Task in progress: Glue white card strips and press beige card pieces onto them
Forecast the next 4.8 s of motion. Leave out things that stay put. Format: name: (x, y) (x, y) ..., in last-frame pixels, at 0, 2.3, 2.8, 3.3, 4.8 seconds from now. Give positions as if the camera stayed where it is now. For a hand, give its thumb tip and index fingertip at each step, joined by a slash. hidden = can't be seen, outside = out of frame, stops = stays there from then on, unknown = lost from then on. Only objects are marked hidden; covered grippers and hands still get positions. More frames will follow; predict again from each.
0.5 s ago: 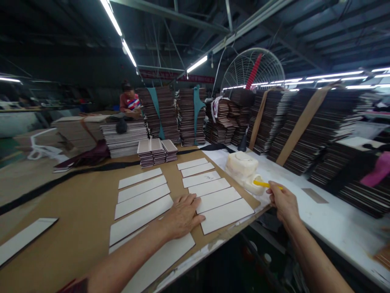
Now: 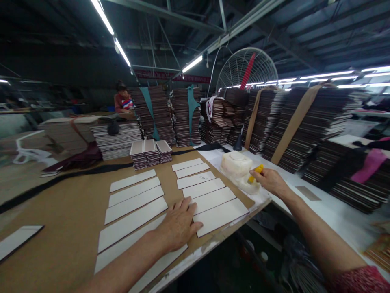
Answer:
yellow-handled glue brush: (255, 174) hidden (269, 177) hidden hidden
left hand: (201, 225)/(198, 208) (212, 267)/(211, 243) (192, 228)/(193, 219) (175, 181)/(178, 177) (178, 180)/(177, 175)

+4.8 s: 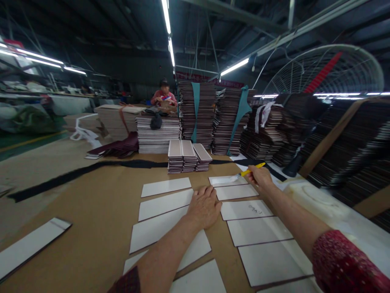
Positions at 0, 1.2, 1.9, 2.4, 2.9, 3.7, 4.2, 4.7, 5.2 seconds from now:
yellow-handled glue brush: hidden (240, 182) (258, 178) (264, 177) (251, 196) (251, 197) (273, 194) (284, 195) (277, 217)
left hand: (221, 202)/(217, 192) (213, 205)/(221, 207) (213, 205)/(221, 206) (213, 205)/(221, 206) (214, 203)/(221, 208) (218, 223)/(226, 224) (217, 225)/(227, 225) (215, 225)/(226, 223) (221, 261)/(235, 252)

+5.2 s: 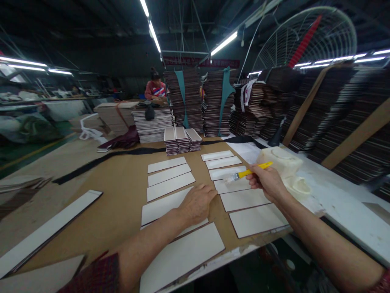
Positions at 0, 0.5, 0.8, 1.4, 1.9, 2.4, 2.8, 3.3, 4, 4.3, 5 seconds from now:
yellow-handled glue brush: (247, 173) (239, 177) (257, 170) (270, 168) (273, 174) (250, 191) (263, 189) (288, 185) (279, 210) (270, 216) (310, 206)
left hand: (207, 203)/(218, 198) (207, 203)/(217, 197) (207, 203)/(218, 197) (206, 203)/(217, 197) (209, 208)/(223, 202) (215, 220)/(227, 215) (213, 220)/(226, 216) (213, 218)/(228, 216) (226, 250)/(242, 242) stops
right hand: (247, 164)/(246, 170) (237, 170)/(237, 174) (252, 166)/(254, 170) (264, 164)/(269, 170) (275, 168)/(273, 174) (251, 182)/(250, 189) (261, 180)/(263, 189) (286, 178)/(290, 189) (284, 203)/(281, 205) (270, 206)/(271, 210) (311, 201)/(310, 203)

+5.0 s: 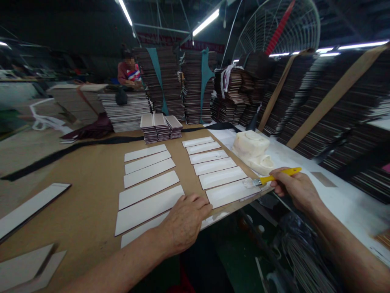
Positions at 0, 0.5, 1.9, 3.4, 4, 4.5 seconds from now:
yellow-handled glue brush: (271, 177) hidden (146, 148) (151, 152) (151, 155) (175, 147)
left hand: (200, 219)/(214, 214) (195, 217)/(205, 207) (124, 171)/(130, 168) (119, 182)/(132, 178) stops

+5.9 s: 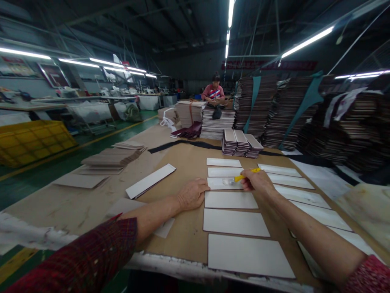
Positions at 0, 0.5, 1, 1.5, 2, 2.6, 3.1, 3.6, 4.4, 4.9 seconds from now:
yellow-handled glue brush: (241, 177) (262, 176) (249, 191) (232, 195) (260, 195) (286, 194) (241, 218) (253, 220) (305, 225) (257, 260)
left hand: (203, 193)/(210, 194) (203, 193)/(210, 193) (198, 205)/(210, 207) (198, 213)/(209, 213) (202, 213)/(206, 216) (200, 215)/(210, 216) (197, 241)/(208, 236) (200, 243)/(207, 239) (199, 246)/(209, 242) (210, 275)/(216, 272)
right hand: (239, 170)/(239, 173) (261, 169)/(260, 172) (253, 185)/(251, 185) (232, 188)/(230, 192) (258, 188)/(257, 192) (286, 191)/(282, 189) (241, 213)/(242, 215) (250, 214)/(250, 216) (301, 220)/(300, 219) (258, 253)/(254, 250)

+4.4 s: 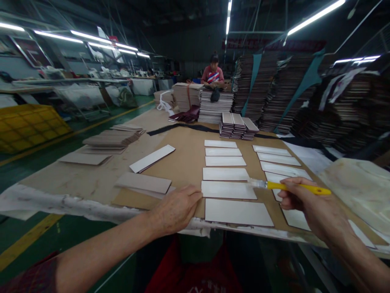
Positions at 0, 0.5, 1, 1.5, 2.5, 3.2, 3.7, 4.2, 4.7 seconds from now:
yellow-handled glue brush: (285, 186) (243, 211) (275, 214) (244, 216) (277, 249) (294, 242) (237, 234) (271, 233) hidden
left hand: (197, 205)/(206, 203) (205, 224)/(210, 223) (205, 221)/(208, 224) stops
right hand: (282, 182)/(282, 183) (245, 204)/(242, 206) (274, 205)/(271, 211) (248, 210)/(242, 214) (284, 265)/(268, 250) (293, 252)/(285, 238) (242, 246)/(231, 231) (271, 241)/(266, 229) unknown

